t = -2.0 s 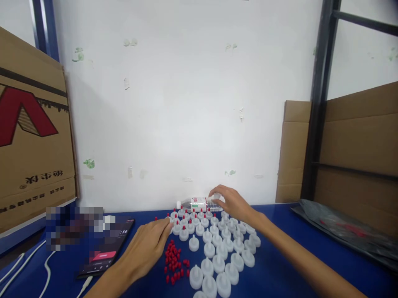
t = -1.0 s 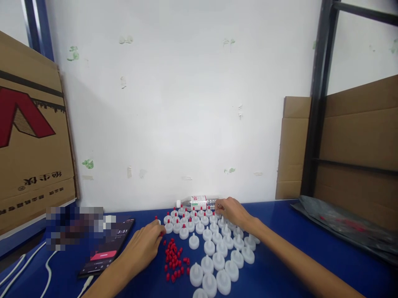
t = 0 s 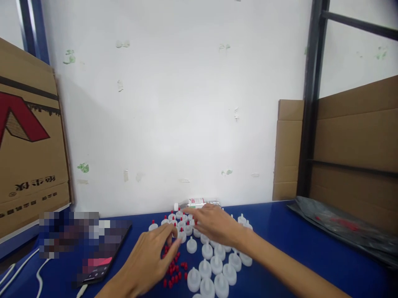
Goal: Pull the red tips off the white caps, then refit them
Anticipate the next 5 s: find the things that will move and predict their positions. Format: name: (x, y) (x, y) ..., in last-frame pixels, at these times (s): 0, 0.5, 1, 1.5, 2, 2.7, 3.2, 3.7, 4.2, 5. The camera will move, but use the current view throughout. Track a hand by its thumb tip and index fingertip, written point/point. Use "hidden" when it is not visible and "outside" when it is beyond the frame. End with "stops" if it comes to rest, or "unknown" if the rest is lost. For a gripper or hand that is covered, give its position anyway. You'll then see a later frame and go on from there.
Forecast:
white plastic nozzle cap: (198, 229) (191, 233) (184, 236) (185, 231) (212, 209) hidden hidden hidden hidden hidden
left hand: (178, 238)/(177, 242) (181, 249)/(187, 251) (175, 234)/(172, 252) (181, 227)/(172, 250) (167, 228)/(168, 237) (158, 241)/(162, 244) (162, 244)/(165, 248) (165, 233)/(164, 244) (178, 237)/(184, 233) (163, 227)/(164, 239)
right hand: (196, 225)/(183, 212) (183, 240)/(162, 235) (181, 243)/(176, 230) (185, 235)/(180, 227) (207, 204)/(208, 207) (206, 214)/(206, 213) (206, 216)/(209, 216) (203, 216)/(206, 222) (185, 255)/(189, 234) (208, 208)/(207, 208)

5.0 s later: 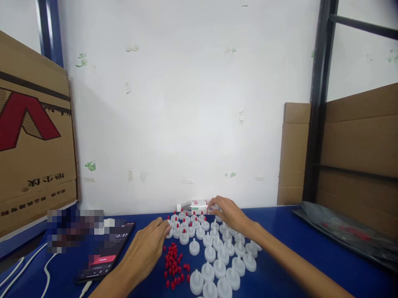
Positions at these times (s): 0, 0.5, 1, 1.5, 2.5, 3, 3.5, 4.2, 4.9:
left hand: (167, 226)/(166, 239) (158, 238)/(164, 239) (162, 242)/(166, 246) (169, 225)/(169, 238) (159, 219)/(155, 233) (153, 239)/(161, 238) (163, 246)/(164, 248) (161, 224)/(167, 217) (179, 230)/(178, 248)
right hand: (211, 210)/(210, 210) (207, 216)/(216, 221) (205, 217)/(210, 227) (195, 233)/(197, 226) (204, 219)/(204, 219) (203, 216)/(207, 227) (198, 227)/(197, 235) (200, 213)/(197, 216) (190, 236)/(190, 245)

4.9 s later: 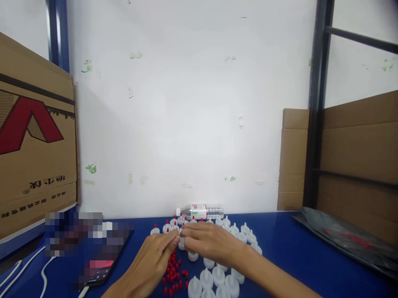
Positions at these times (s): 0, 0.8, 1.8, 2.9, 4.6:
white plastic nozzle cap: hidden hidden (207, 225) (181, 241) hidden
left hand: (178, 235)/(177, 253) (162, 231)/(167, 237) (153, 244)/(165, 245) (182, 235)/(171, 260) (159, 252)/(166, 247)
right hand: (190, 241)/(189, 251) (200, 224)/(194, 224) (199, 227)/(201, 221) (179, 262)/(182, 261) (194, 235)/(188, 238)

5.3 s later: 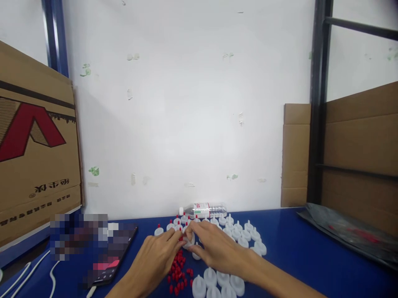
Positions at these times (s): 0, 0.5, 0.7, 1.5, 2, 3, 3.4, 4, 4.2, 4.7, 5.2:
white plastic nozzle cap: (159, 232) (159, 232) (159, 232) (159, 232) (159, 232) (159, 232) (159, 232) (159, 238) (171, 230) (187, 229) (200, 224)
white plastic nozzle cap: (187, 243) (187, 243) (187, 243) (187, 243) (187, 243) (196, 233) hidden hidden hidden hidden hidden
white plastic nozzle cap: (189, 238) (185, 236) (200, 222) hidden hidden hidden hidden hidden hidden hidden hidden
left hand: (178, 241)/(182, 244) (184, 230)/(173, 251) (174, 219)/(168, 241) (161, 244)/(168, 237) (165, 246)/(170, 248) (168, 227)/(164, 241) (165, 246)/(169, 249) (157, 232)/(160, 233) (168, 222)/(167, 230) (172, 217)/(171, 236) (163, 240)/(167, 243)
right hand: (192, 249)/(188, 241) (188, 242)/(186, 251) (201, 224)/(196, 230) (203, 235)/(190, 234) (190, 248)/(181, 244) (191, 237)/(190, 234) (191, 240)/(193, 252) (194, 235)/(196, 245) (188, 246)/(184, 220) (197, 230)/(186, 228) (195, 228)/(196, 223)

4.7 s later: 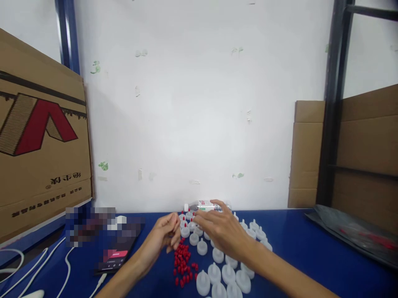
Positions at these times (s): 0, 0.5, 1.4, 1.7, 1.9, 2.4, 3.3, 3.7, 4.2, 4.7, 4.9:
white plastic nozzle cap: (193, 225) (205, 221) hidden hidden hidden hidden hidden hidden hidden hidden hidden
white plastic nozzle cap: (176, 232) (176, 232) (176, 232) (173, 233) (186, 229) (195, 233) (230, 232) hidden hidden hidden hidden
left hand: (178, 213)/(177, 231) (169, 235)/(172, 238) (172, 231)/(179, 225) (172, 226)/(173, 230) (184, 225)/(181, 230) (191, 223)/(187, 244) (176, 233)/(179, 235) (179, 234)/(181, 238) (180, 229)/(186, 222) (179, 229)/(186, 226) (179, 228)/(183, 227)
right hand: (203, 227)/(192, 225) (201, 224)/(201, 220) (198, 255)/(198, 254) (201, 253)/(199, 253) (194, 248)/(190, 225) (193, 241)/(188, 234) (222, 227)/(228, 227) (222, 233)/(225, 230) (222, 233)/(225, 232) (222, 234)/(226, 234) (222, 228)/(224, 229)

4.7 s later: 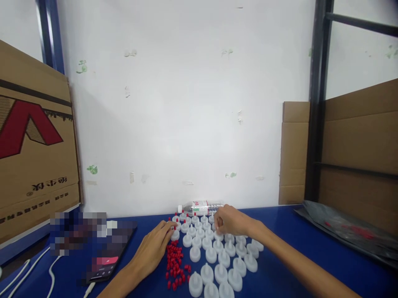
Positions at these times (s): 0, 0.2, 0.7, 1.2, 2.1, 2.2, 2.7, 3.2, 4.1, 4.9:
white plastic nozzle cap: (175, 234) (174, 234) (189, 230) (196, 229) (238, 215) (238, 216) hidden hidden hidden hidden
left hand: (172, 230)/(179, 227) (172, 229)/(176, 228) (182, 229)/(181, 231) (184, 228)/(180, 248) (167, 231)/(173, 226) (168, 233)/(174, 230) (163, 225)/(168, 215) (167, 225)/(167, 229) (164, 220)/(162, 230) (173, 228)/(177, 234)
right hand: (215, 233)/(219, 232) (215, 227)/(217, 228) (185, 251)/(179, 223) (198, 232)/(191, 235) (234, 211)/(234, 205) (233, 212)/(234, 207) (233, 199)/(236, 200) (230, 225)/(223, 222) (247, 198)/(247, 198) (246, 211)/(249, 212)

